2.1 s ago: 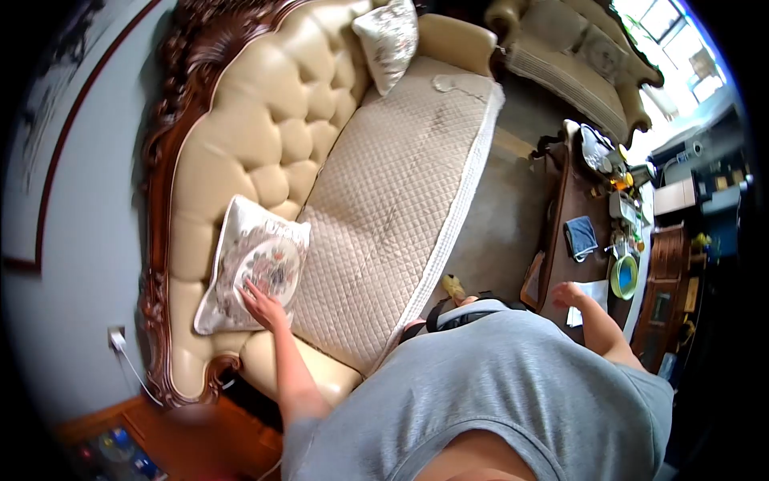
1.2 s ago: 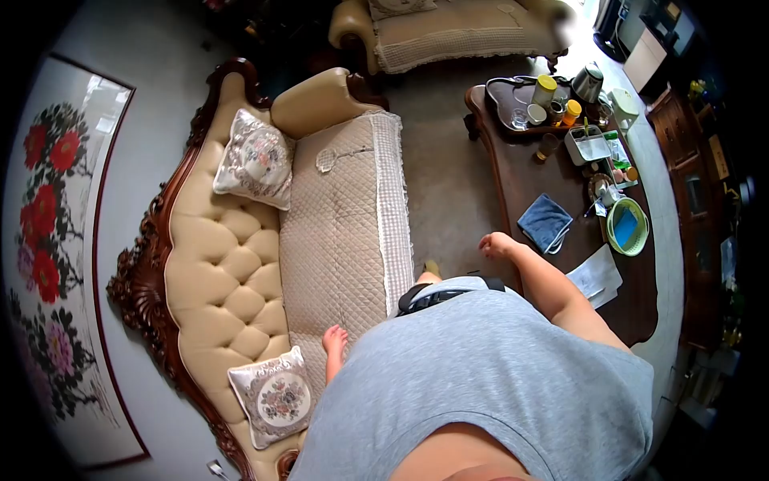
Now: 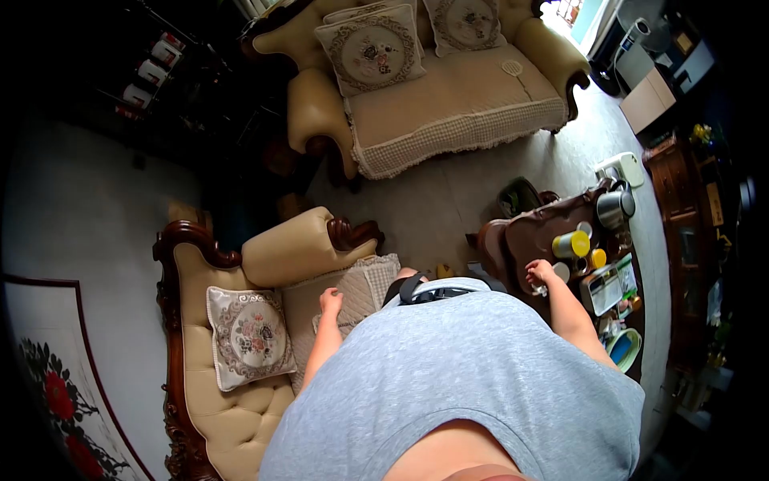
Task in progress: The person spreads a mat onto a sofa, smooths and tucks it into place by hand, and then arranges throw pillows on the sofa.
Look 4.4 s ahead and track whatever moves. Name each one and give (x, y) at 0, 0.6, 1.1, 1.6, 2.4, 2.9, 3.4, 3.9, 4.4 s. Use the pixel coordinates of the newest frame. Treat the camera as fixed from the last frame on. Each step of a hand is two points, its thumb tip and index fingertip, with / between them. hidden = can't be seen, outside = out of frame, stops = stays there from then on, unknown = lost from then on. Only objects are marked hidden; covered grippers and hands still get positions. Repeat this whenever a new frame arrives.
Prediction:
large floral embroidered pillow: (371, 52) (371, 52) (371, 52) (373, 57) (305, 115) (328, 272) (398, 330) (398, 416) (396, 457)
left hand: (342, 296)/(337, 290) (304, 219)/(304, 222) (325, 191)/(328, 193) (401, 239)/(396, 240) (421, 244)/(422, 251) (388, 336)/(375, 353) (479, 358)/(478, 375) (457, 465)/(458, 467) outside
right hand: (527, 271)/(523, 270) (475, 175)/(473, 176) (446, 99)/(447, 99) (371, 18)/(372, 8) (320, 84)/(310, 84) (326, 176)/(304, 190) (316, 299)/(319, 311) (307, 413)/(318, 417) (320, 452)/(327, 454)

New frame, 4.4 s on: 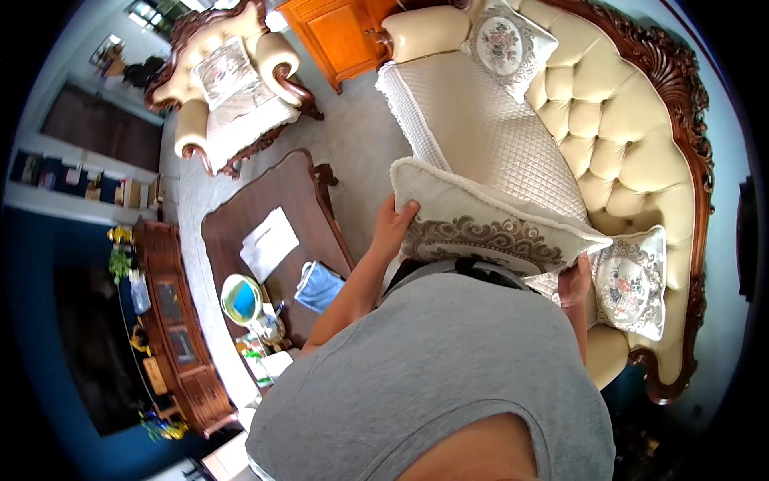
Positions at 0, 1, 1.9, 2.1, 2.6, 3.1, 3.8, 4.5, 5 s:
large floral embroidered pillow: (487, 228) (513, 188) (556, 137) (571, 127) (594, 117) (588, 128) (581, 132) stops
left hand: (412, 200)/(414, 191) (488, 126)/(488, 126) (538, 65)/(537, 67) (545, 64)/(544, 65) (575, 83)/(579, 78) (581, 107)/(596, 102) (539, 52)/(546, 48) (545, 80)/(559, 68) (435, 130)/(434, 121)
right hand: (584, 253)/(573, 238) (542, 234)/(563, 231) (608, 203)/(611, 201) (615, 189)/(616, 188) (611, 194)/(621, 198) (487, 290)/(493, 296) (482, 274)/(484, 275) (509, 259)/(510, 261) (627, 293)/(642, 291)

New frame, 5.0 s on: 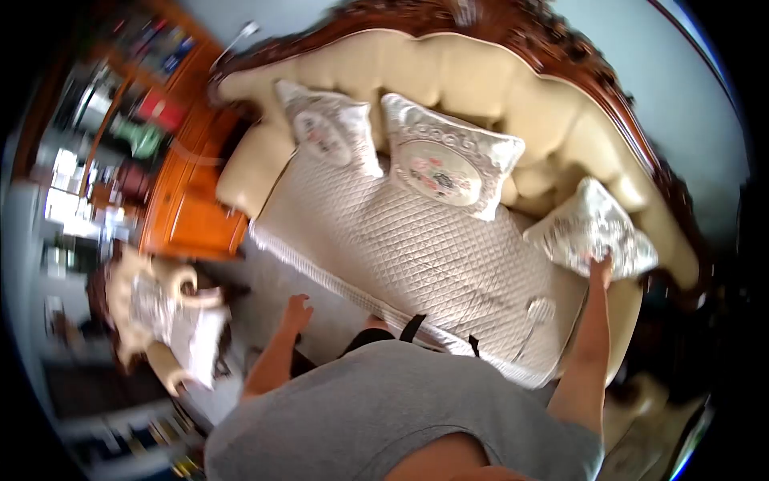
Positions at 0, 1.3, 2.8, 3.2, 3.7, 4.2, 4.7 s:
small floral embroidered pillow: (591, 236) (586, 241) hidden hidden hidden (362, 216) (362, 216)
left hand: (311, 309)/(306, 299) (338, 397)/(336, 392) (339, 429)/(340, 428) (306, 404)/(309, 405) (253, 366)/(256, 367) (192, 341)/(194, 339) (147, 279)/(147, 276)
right hand: (595, 258)/(608, 244) (601, 209)/(621, 189) (298, 290)/(304, 281) (274, 256)/(279, 256) (219, 246)/(222, 245) (158, 230)/(161, 225) (140, 202)/(140, 198)

